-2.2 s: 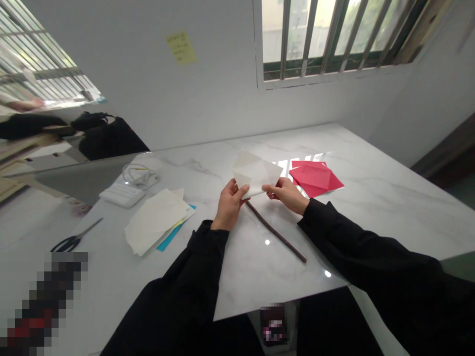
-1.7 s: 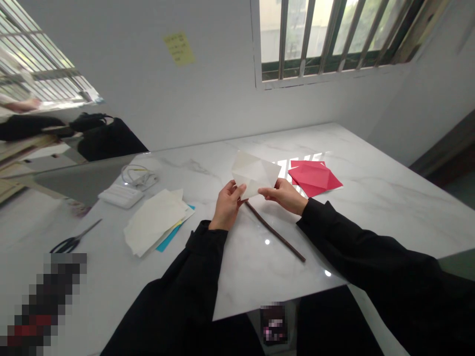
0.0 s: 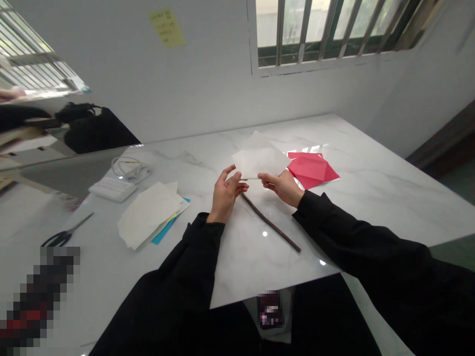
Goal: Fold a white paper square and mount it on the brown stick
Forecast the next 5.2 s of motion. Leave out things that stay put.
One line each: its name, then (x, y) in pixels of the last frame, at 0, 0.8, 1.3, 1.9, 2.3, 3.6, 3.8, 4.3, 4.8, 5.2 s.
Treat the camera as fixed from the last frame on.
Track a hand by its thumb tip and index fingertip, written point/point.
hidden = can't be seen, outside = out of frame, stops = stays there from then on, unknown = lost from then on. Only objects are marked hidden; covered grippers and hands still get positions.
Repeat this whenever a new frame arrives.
white paper square: (259, 158) (261, 160) (255, 168) (248, 169) (249, 172) (251, 175) stops
left hand: (244, 173)/(236, 168) (250, 179)/(245, 178) (249, 182)/(235, 168) (247, 180)/(239, 169) (249, 181)/(244, 170) (256, 186)/(252, 176) (256, 185)/(253, 176) (254, 182)/(252, 175) stops
right hand: (257, 175)/(263, 174) (257, 174)/(263, 180) (252, 183)/(259, 184) (262, 164)/(250, 176) (258, 169)/(253, 174) (253, 180)/(253, 183) stops

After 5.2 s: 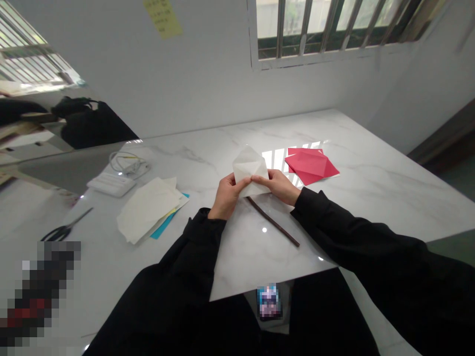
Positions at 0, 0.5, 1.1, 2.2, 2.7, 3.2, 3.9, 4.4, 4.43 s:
right hand: (251, 176)/(251, 179) (251, 178)/(251, 179) (252, 179)/(253, 179) (253, 177)/(254, 176) (254, 174)/(256, 174) (253, 177)/(255, 176) (255, 170)/(256, 171) (251, 173)/(253, 173) (251, 173)/(253, 174)

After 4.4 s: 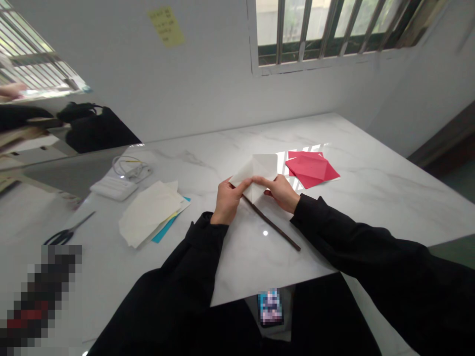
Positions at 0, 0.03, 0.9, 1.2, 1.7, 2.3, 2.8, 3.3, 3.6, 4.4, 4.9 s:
white paper square: (255, 174) (255, 174) (250, 178) (249, 176) (254, 193) (254, 170) (253, 171) (256, 166) (253, 165) (248, 158) (247, 157)
left hand: (253, 178)/(251, 175) (253, 178)/(250, 175) (249, 178)/(247, 176) (245, 178)/(239, 166) (252, 193)/(246, 170) (235, 168)/(240, 164) (249, 177)/(243, 177) (250, 182)/(248, 173) (248, 175)/(242, 172) (237, 168)/(231, 170) (239, 172)/(229, 169)
right hand: (252, 177)/(254, 177) (252, 177)/(254, 177) (260, 173)/(255, 163) (268, 156)/(254, 162) (255, 182)/(252, 185) (261, 171)/(259, 171) (258, 174)/(258, 172) (263, 168)/(263, 167) (264, 163)/(267, 159) (259, 167)/(259, 167) (259, 167)/(260, 167)

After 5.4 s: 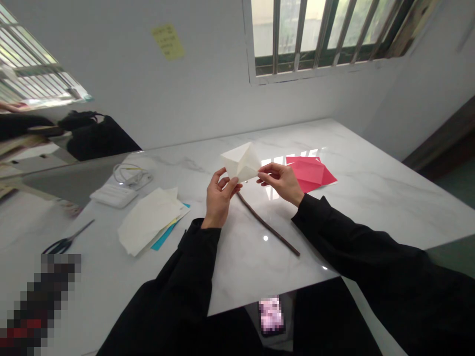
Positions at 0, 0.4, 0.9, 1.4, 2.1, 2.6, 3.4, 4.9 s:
white paper square: (242, 162) (246, 164) (244, 164) (240, 171) (240, 180) (240, 179) (253, 175) (250, 183)
left hand: (238, 178)/(227, 168) (240, 178)/(234, 176) (239, 178)/(229, 175) (226, 172)/(228, 173) (239, 176)/(238, 174) (242, 179)/(241, 178) (250, 183)/(252, 181) (248, 182)/(247, 179)
right hand: (257, 174)/(259, 174) (260, 171)/(261, 171) (259, 172)/(261, 173) (256, 178)/(257, 173) (252, 183)/(255, 187) (252, 181)/(257, 186) (256, 176)/(257, 178) (252, 182)/(253, 185)

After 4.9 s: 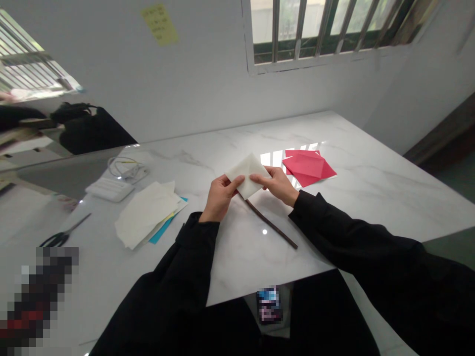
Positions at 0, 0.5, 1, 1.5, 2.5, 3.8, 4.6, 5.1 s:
white paper square: (248, 177) (248, 178) (247, 179) (247, 179) (223, 169) (228, 171) stops
small metal pushpin: hidden hidden hidden hidden (252, 169) (256, 170) (267, 163) (262, 175)
left hand: (245, 175)/(245, 173) (248, 178)/(247, 176) (242, 172)/(242, 175) (248, 179)/(247, 177) (226, 171)/(222, 170) (230, 172)/(227, 173) stops
right hand: (249, 176)/(251, 178) (249, 177)/(251, 181) (248, 179)/(249, 181) (248, 178)/(250, 181) (266, 167)/(265, 168) (253, 168)/(258, 171) (286, 169)/(276, 171) (270, 183)/(267, 184)

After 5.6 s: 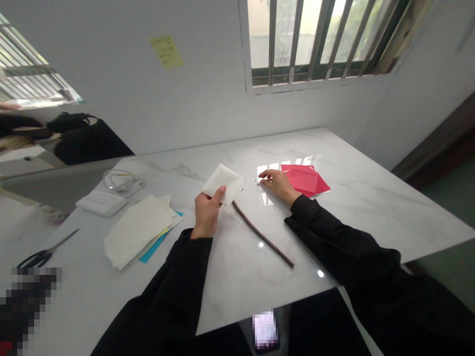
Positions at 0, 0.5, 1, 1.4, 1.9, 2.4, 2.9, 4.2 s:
white paper square: (223, 184) (221, 185) (223, 185) (223, 185) (225, 185) (223, 185) (225, 185) (244, 198)
small metal pushpin: (259, 177) (254, 179) (260, 194) (266, 208) (275, 231) (256, 192) (258, 197) (252, 200)
left hand: (226, 186)/(223, 185) (225, 186)/(222, 186) (226, 187)/(223, 185) (226, 187)/(224, 186) (227, 187)/(225, 186) (228, 186)/(225, 185) (228, 187)/(226, 186) (249, 198)/(248, 197)
right hand: (261, 182)/(258, 179) (255, 180)/(254, 180) (258, 180)/(262, 180) (262, 225)/(259, 226) (277, 236)/(274, 234) (254, 195)/(258, 194) (255, 199)/(259, 199) (250, 203)/(252, 202)

